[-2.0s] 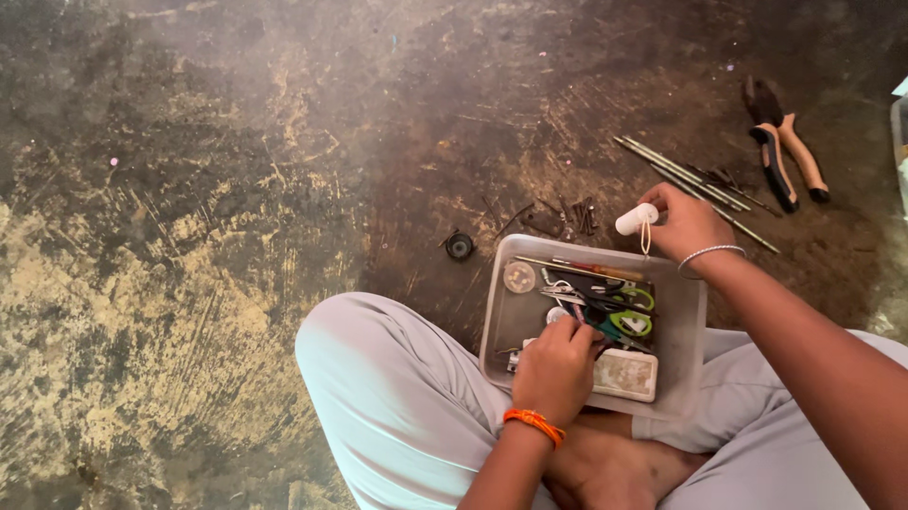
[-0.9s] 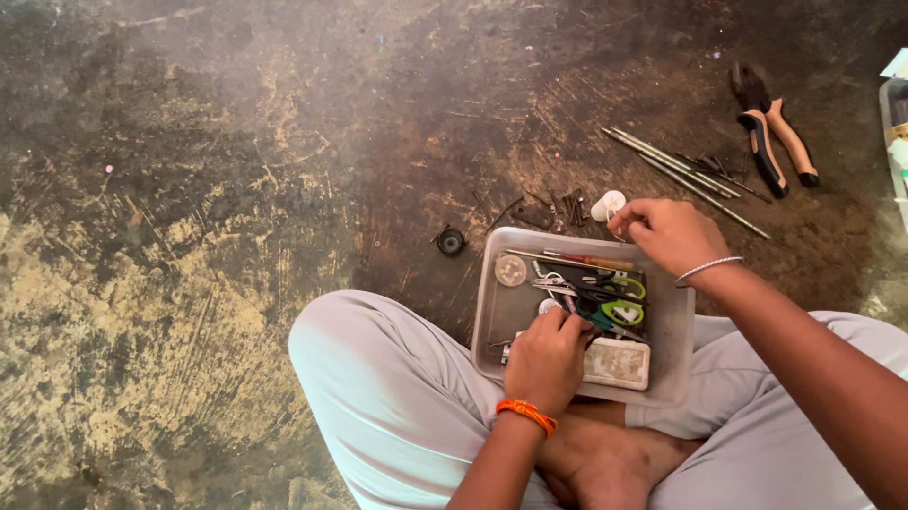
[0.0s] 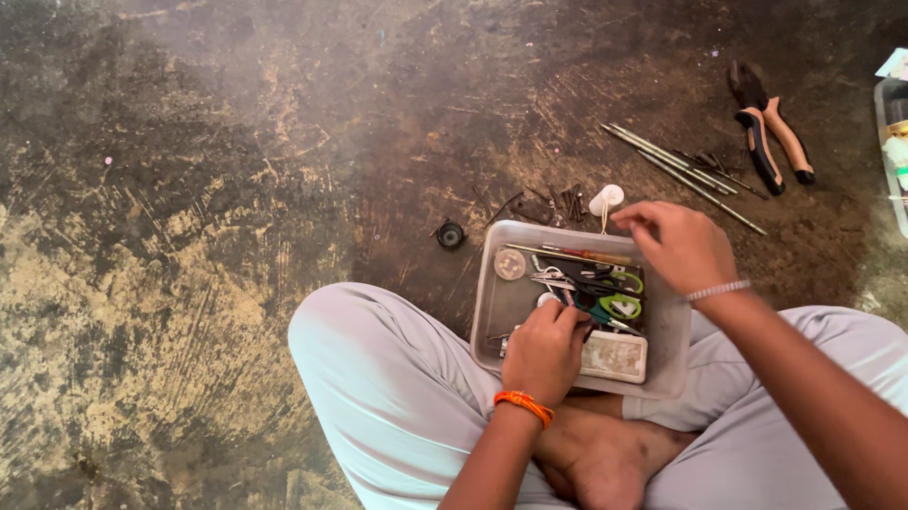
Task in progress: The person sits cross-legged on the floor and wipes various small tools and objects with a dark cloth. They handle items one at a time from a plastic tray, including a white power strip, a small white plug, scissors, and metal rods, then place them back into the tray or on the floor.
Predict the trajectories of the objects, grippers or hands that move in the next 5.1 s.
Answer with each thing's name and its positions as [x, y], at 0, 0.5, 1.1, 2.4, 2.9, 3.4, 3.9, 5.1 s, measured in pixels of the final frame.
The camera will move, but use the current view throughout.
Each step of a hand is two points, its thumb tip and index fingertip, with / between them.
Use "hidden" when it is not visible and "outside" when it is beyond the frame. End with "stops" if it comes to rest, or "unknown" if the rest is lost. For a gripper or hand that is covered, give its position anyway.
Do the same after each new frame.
white power socket box: [606, 356] [603, 361] [621, 354] [668, 302] [666, 298] [665, 356] [655, 350] [654, 335]
dark cloth: hidden [550, 314] [547, 309] [701, 341] [698, 332] [705, 319] [618, 320] [613, 291]
left hand: [588, 326]/[582, 320] [541, 287]/[534, 283] [558, 321]/[542, 279] [690, 404]/[713, 379] [688, 391]/[712, 359] [669, 355]/[706, 328] [621, 333]/[645, 305] [620, 329]/[644, 283]
right hand: [632, 230]/[618, 225] [605, 378]/[596, 327] [613, 358]/[629, 327] [693, 291]/[664, 259] [702, 286]/[672, 264] [675, 310]/[641, 288] [636, 373]/[639, 319] [645, 363]/[646, 308]

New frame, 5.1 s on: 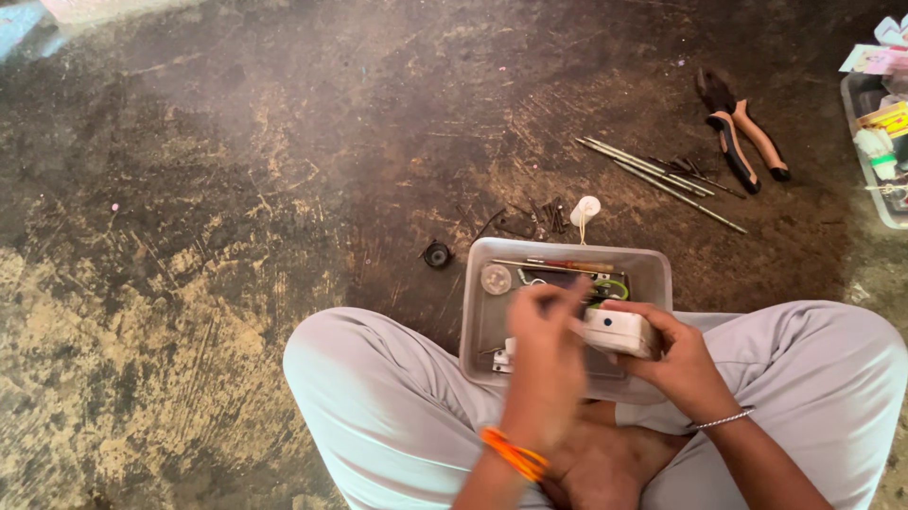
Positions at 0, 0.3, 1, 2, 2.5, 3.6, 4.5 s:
white power socket box: [619, 334] [644, 344] [653, 315] [656, 294] [634, 331] [639, 306] [632, 310]
dark cloth: [565, 295] [536, 313] [598, 321] [569, 352] [603, 336] [634, 325] [604, 303]
left hand: [574, 329]/[590, 285] [554, 316]/[534, 292] [623, 334]/[599, 308] [581, 364]/[573, 337] [623, 357]/[609, 319] [647, 362]/[662, 338] [616, 342]/[628, 317]
right hand: [616, 363]/[612, 311] [647, 377]/[626, 319] [686, 305]/[645, 288] [676, 287]/[632, 265] [682, 295]/[608, 291] [677, 277]/[616, 285] [667, 281]/[614, 280]

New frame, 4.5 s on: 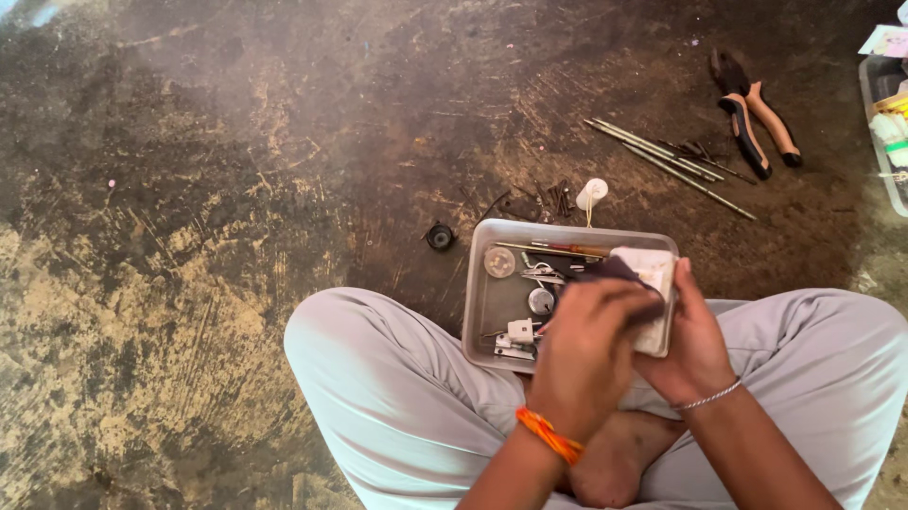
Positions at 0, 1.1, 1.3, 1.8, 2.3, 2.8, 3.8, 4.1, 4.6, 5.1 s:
white power socket box: [647, 295] [642, 323] [654, 308] [651, 320] [659, 324] [667, 314] [685, 292] [661, 299] [665, 300] [632, 311]
dark cloth: [624, 288] [599, 262] [607, 291] [614, 261] [612, 266] [594, 252] [577, 287] [606, 271] [609, 322] [598, 290]
left hand: [635, 328]/[649, 302] [614, 277]/[614, 252] [621, 297]/[616, 272] [635, 307]/[652, 278] [649, 332]/[663, 301] [678, 293]/[664, 267] [587, 330]/[606, 308] [619, 277]/[615, 248] [622, 326]/[623, 301] [596, 304]/[607, 282]
right hand: [686, 266]/[629, 263] [686, 276]/[633, 277] [705, 269]/[636, 258] [685, 275]/[634, 277] [675, 280]/[632, 274] [687, 280]/[627, 274] [696, 268]/[652, 247] [669, 271]/[637, 262] [706, 261]/[652, 268] [626, 343]/[625, 290]

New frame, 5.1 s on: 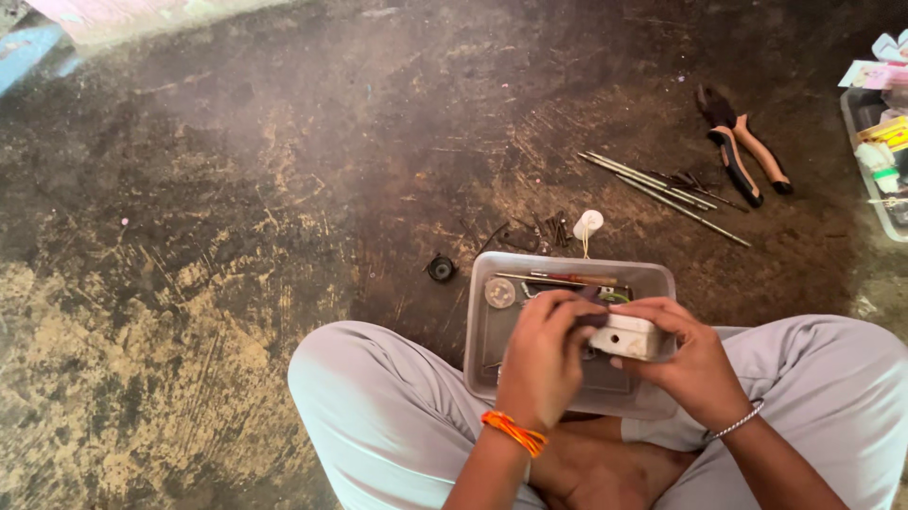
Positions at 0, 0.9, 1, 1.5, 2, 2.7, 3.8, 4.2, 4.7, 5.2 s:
white power socket box: [626, 336] [534, 185] [529, 174] [499, 179] [510, 185] stops
dark cloth: [587, 317] [525, 317] [520, 319] [512, 308] [507, 313] [517, 323] [583, 347] [568, 345] [567, 338] [582, 352]
teal-handled scissors: hidden [582, 335] [582, 335] [582, 335] [582, 335] [590, 339] [609, 336] [606, 352] [600, 334] [621, 339]
left hand: [586, 330]/[595, 310] [540, 345]/[541, 322] [535, 349]/[540, 322] [536, 348]/[540, 315] [536, 343]/[534, 318] [536, 344]/[537, 326] [609, 357]/[589, 321] [595, 346]/[585, 326] [585, 329]/[576, 319] [566, 319]/[579, 315]
right hand: [618, 368]/[616, 316] [532, 201]/[531, 171] [527, 189]/[522, 159] [486, 198]/[496, 162] [556, 222]/[559, 205] [590, 352]/[593, 329] [616, 349]/[623, 344] [613, 381]/[617, 350] [621, 366]/[628, 335] [614, 351]/[612, 320]

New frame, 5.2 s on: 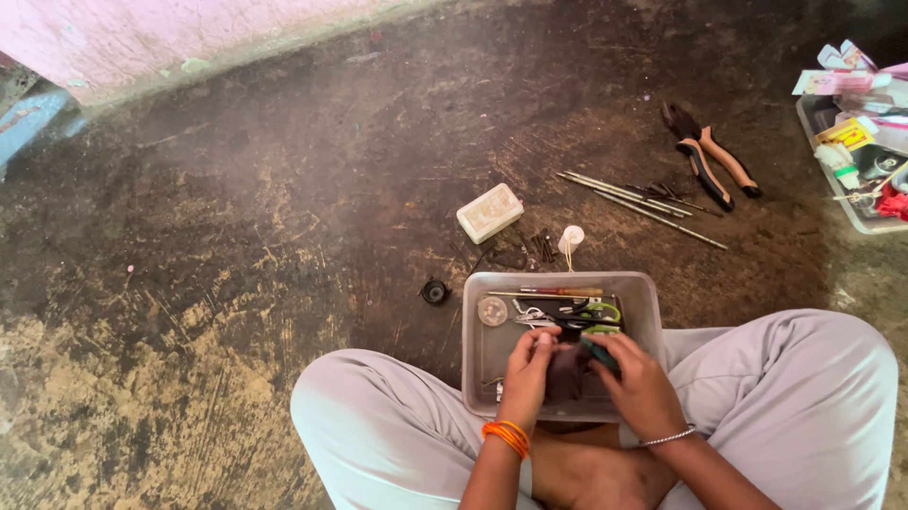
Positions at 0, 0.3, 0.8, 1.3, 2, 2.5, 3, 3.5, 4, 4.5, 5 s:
dark cloth: [565, 368] [568, 367] [549, 346] [563, 363] [564, 373] [559, 372] [536, 356] [535, 362] [540, 369] [559, 387] [551, 381]
teal-handled scissors: [599, 353] [597, 348] [586, 336] [586, 347] [574, 347] [571, 352] [573, 354] [571, 353] [567, 342] [563, 346] [560, 344]
left hand: [547, 338]/[559, 333] [540, 333]/[558, 336] [516, 328]/[539, 324] [573, 361]/[558, 333] [567, 356]/[558, 345] [565, 362]/[553, 353] [518, 335]/[521, 324] [527, 345]/[534, 326] [523, 340]/[536, 336] [565, 360]/[560, 352] [550, 348]/[542, 344]
right hand: [593, 365]/[587, 335] [592, 357]/[589, 331] [583, 356]/[599, 312] [588, 369]/[581, 322] [596, 371]/[572, 329] [597, 376]/[570, 337] [596, 369]/[578, 334] [590, 371]/[574, 352] [582, 359]/[579, 325] [586, 371]/[569, 331] [580, 372]/[565, 335]

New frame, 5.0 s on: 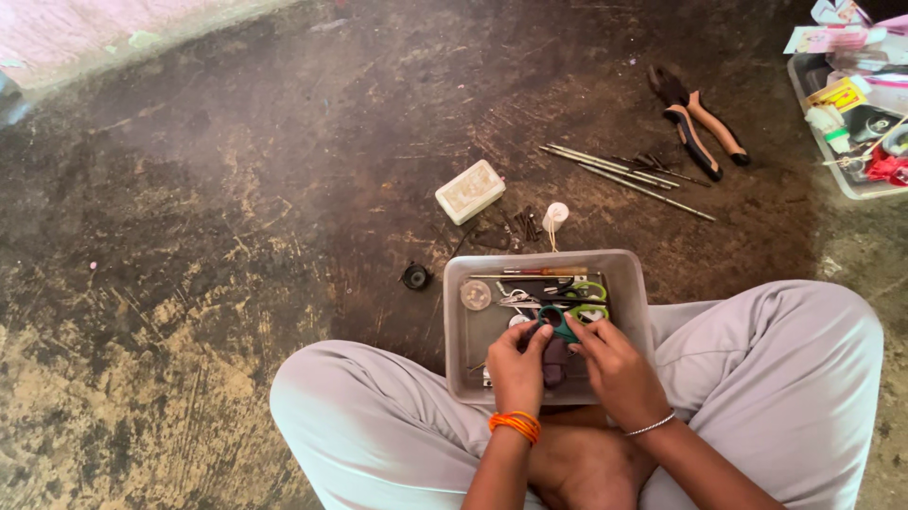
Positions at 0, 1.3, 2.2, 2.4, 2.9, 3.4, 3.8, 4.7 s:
dark cloth: [550, 361] [565, 366] [557, 328] [560, 326] [544, 332] [525, 332] [543, 335] [520, 327]
teal-handled scissors: [559, 324] [569, 329] [583, 306] [585, 317] [570, 318] [558, 323] [562, 331] [548, 314]
left hand: [548, 328]/[541, 323] [561, 336]/[549, 319] [532, 318]/[515, 307] [531, 319]/[518, 320] [562, 324]/[552, 316] [539, 321]/[529, 319] [535, 343]/[538, 313] [537, 331]/[522, 311]
right hand: [580, 352]/[565, 315] [590, 345]/[590, 328] [590, 336]/[586, 329] [589, 337]/[584, 327] [585, 341]/[582, 331] [567, 346]/[576, 361] [569, 345]/[577, 357] [575, 337]/[568, 316]

